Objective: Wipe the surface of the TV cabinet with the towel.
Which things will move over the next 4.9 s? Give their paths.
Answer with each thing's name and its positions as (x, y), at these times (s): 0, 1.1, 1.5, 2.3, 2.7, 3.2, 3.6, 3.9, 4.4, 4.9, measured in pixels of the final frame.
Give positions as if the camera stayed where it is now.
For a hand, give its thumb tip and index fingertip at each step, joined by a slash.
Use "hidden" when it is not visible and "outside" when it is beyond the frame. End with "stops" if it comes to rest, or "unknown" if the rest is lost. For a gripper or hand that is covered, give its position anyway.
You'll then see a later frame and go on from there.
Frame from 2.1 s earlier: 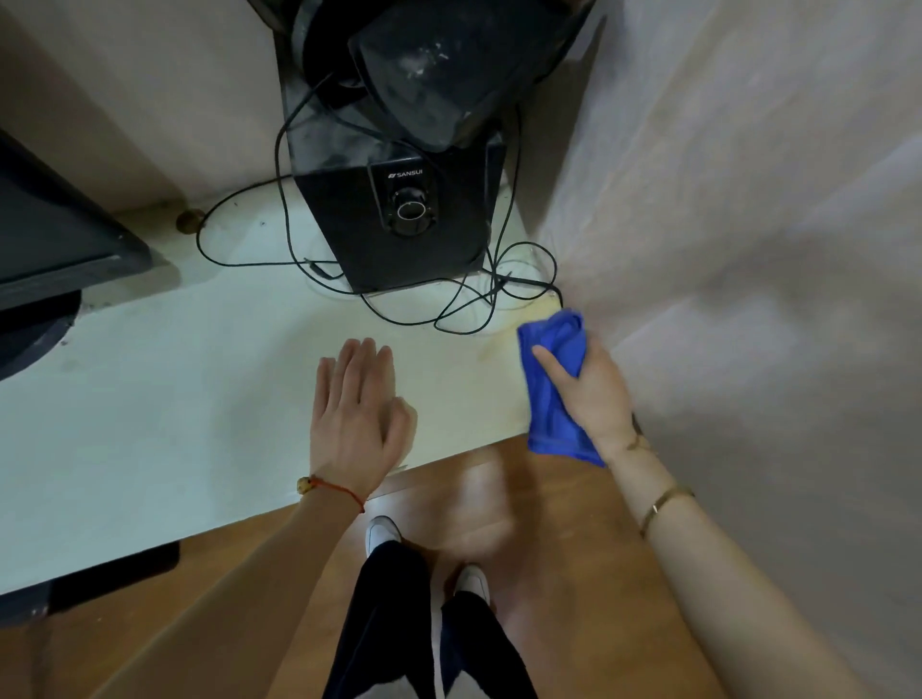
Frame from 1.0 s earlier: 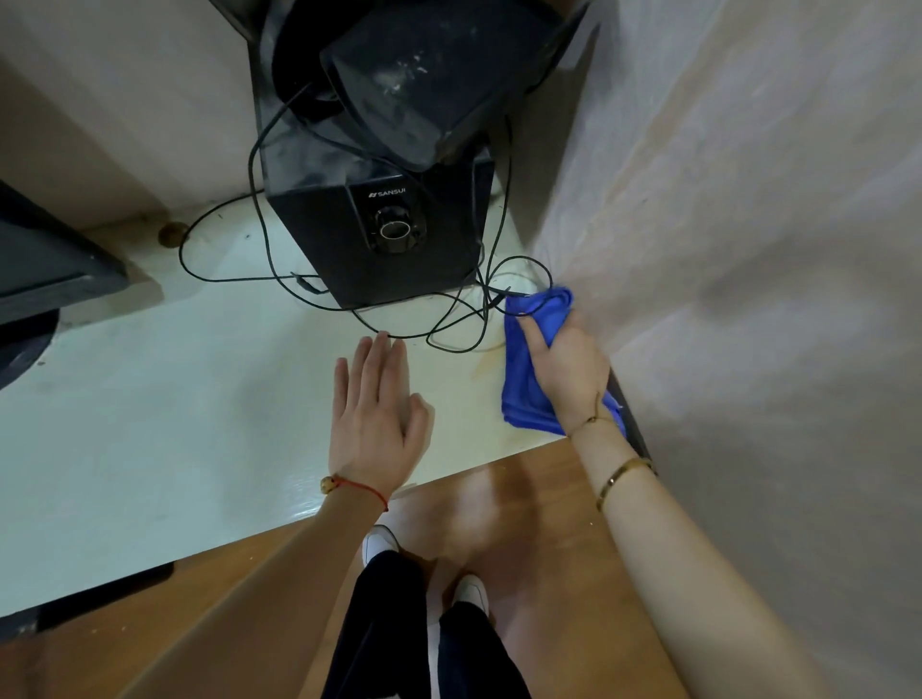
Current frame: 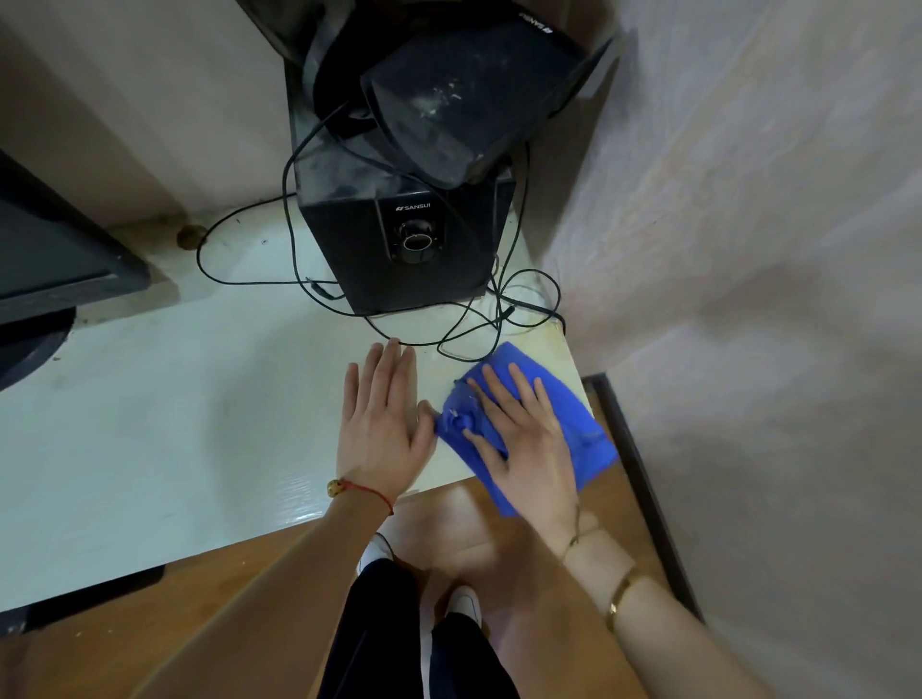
blue towel: (521, 425) (545, 385) (545, 412) (568, 441) (573, 422) (565, 406) (556, 454) (530, 463) (385, 500) (359, 507)
left hand: (422, 401)/(406, 351) (378, 424)/(368, 370) (379, 423)/(369, 370) (384, 427)/(375, 380) (426, 423)/(415, 375) (427, 423)/(414, 372) (426, 426)/(415, 376) (391, 448)/(394, 395) (201, 509)/(218, 447) (195, 512)/(214, 449)
right hand: (472, 424)/(477, 380) (498, 370)/(511, 325) (498, 405)/(507, 354) (547, 410)/(594, 375) (562, 385)/(571, 390) (560, 369)/(566, 377) (568, 429)/(594, 415) (538, 436)/(588, 446) (399, 472)/(452, 489) (375, 476)/(424, 496)

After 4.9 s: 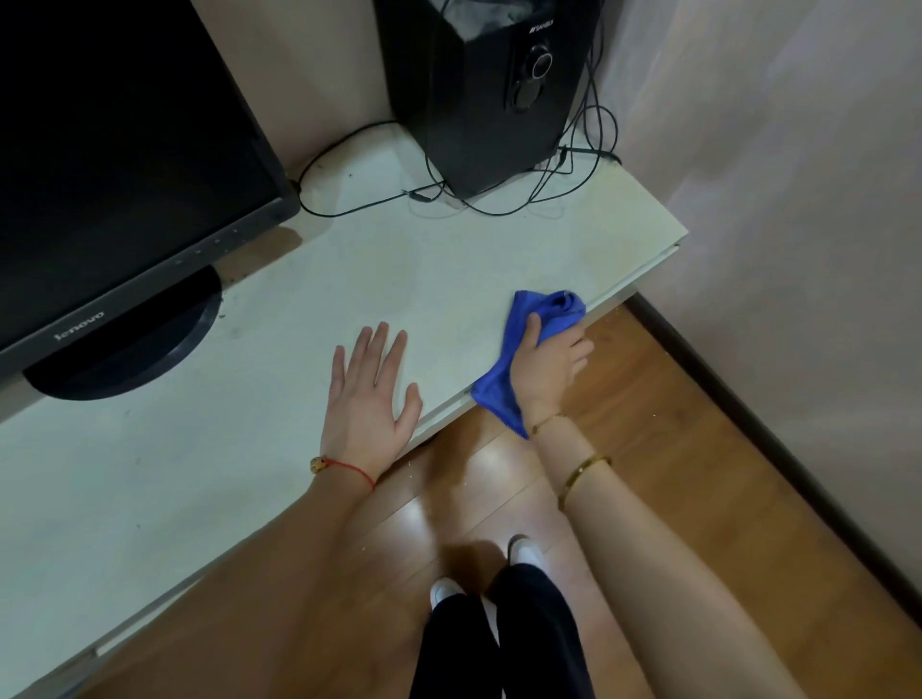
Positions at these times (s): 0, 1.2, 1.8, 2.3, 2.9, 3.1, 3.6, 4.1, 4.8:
blue towel: (524, 353) (496, 371) (343, 476) (296, 502) (174, 544) (157, 530) (126, 539) (107, 557) outside
left hand: (408, 385)/(397, 336) (387, 402)/(377, 354) (170, 542)/(163, 482) (149, 555)/(139, 493) (19, 603)/(11, 539) outside outside outside outside
right hand: (536, 314)/(573, 326) (500, 331)/(558, 338) (337, 440)/(408, 435) (290, 464)/(365, 463) (107, 550)/(159, 466) (91, 552)/(107, 486) (75, 571)/(54, 502) (50, 597)/(28, 550) outside

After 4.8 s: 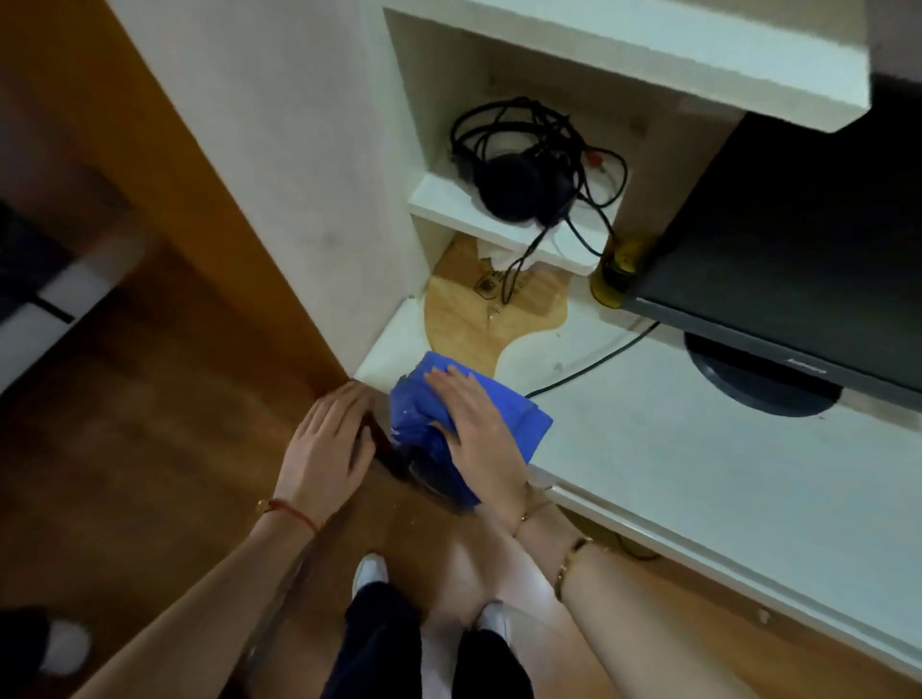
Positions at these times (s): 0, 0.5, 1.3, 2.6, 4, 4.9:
blue towel: (464, 424) (434, 401) (484, 431) (459, 411) (460, 414) (452, 406)
left hand: (364, 427)/(365, 397) (328, 443)/(342, 410) (391, 415)/(386, 369) (385, 412)/(388, 373) (373, 418)/(372, 372) (380, 418)/(372, 372)
right hand: (436, 417)/(432, 375) (410, 419)/(403, 369) (454, 460)/(444, 404) (419, 416)/(422, 366) (424, 421)/(417, 380) (415, 418)/(415, 367)

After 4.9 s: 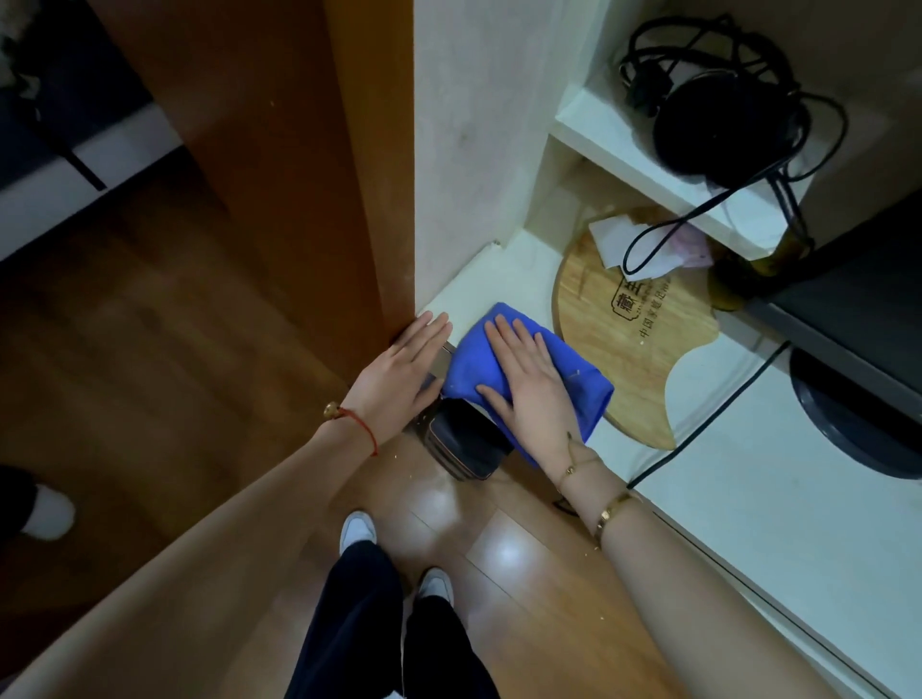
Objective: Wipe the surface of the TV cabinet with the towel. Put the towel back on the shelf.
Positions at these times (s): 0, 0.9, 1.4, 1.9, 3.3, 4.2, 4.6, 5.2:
blue towel: (526, 379) (559, 428) (520, 391) (522, 391) (713, 504) (715, 492) (823, 600) outside
left hand: (442, 373)/(445, 320) (484, 394)/(501, 347) (441, 378)/(443, 322) (436, 374)/(442, 320) (621, 441)/(618, 398) (626, 441)/(619, 400) (666, 457)/(666, 418) (780, 469)/(772, 421)
right hand: (481, 382)/(493, 326) (520, 426)/(526, 374) (485, 380)/(495, 331) (484, 392)/(480, 342) (671, 476)/(702, 432) (690, 466)/(694, 426) (786, 545)/(787, 518) outside

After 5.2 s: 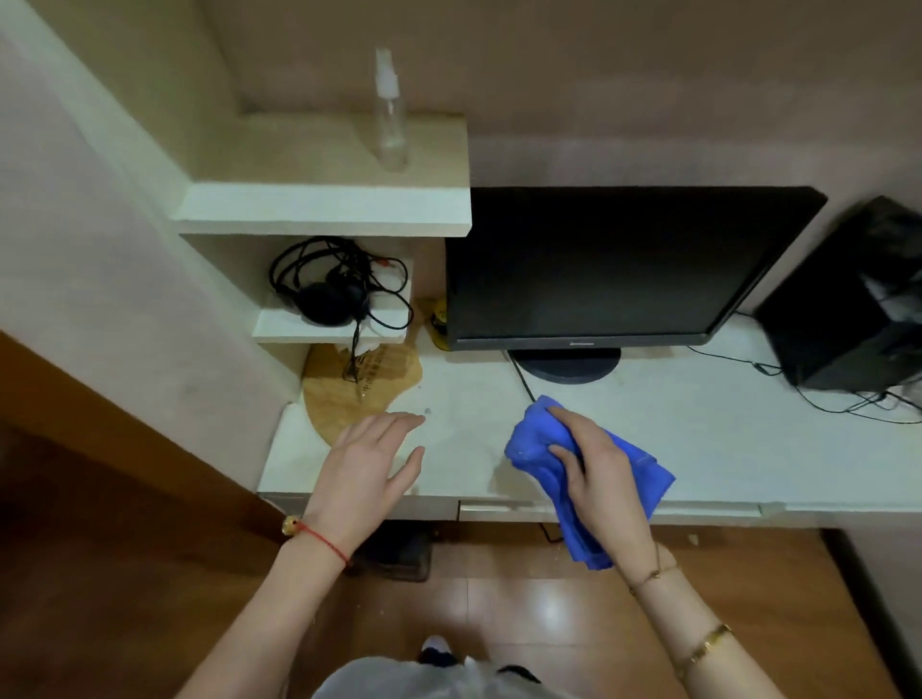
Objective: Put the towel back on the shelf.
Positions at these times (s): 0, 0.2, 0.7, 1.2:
blue towel: (583, 473) (552, 406) (338, 187) (285, 174)
left hand: (418, 449)/(420, 424) (374, 392)/(376, 362) (234, 244)/(241, 226) (197, 217)/(212, 196)
right hand: (555, 447)/(551, 407) (518, 374)/(509, 335) (296, 149)/(272, 111) (240, 143)/(241, 111)

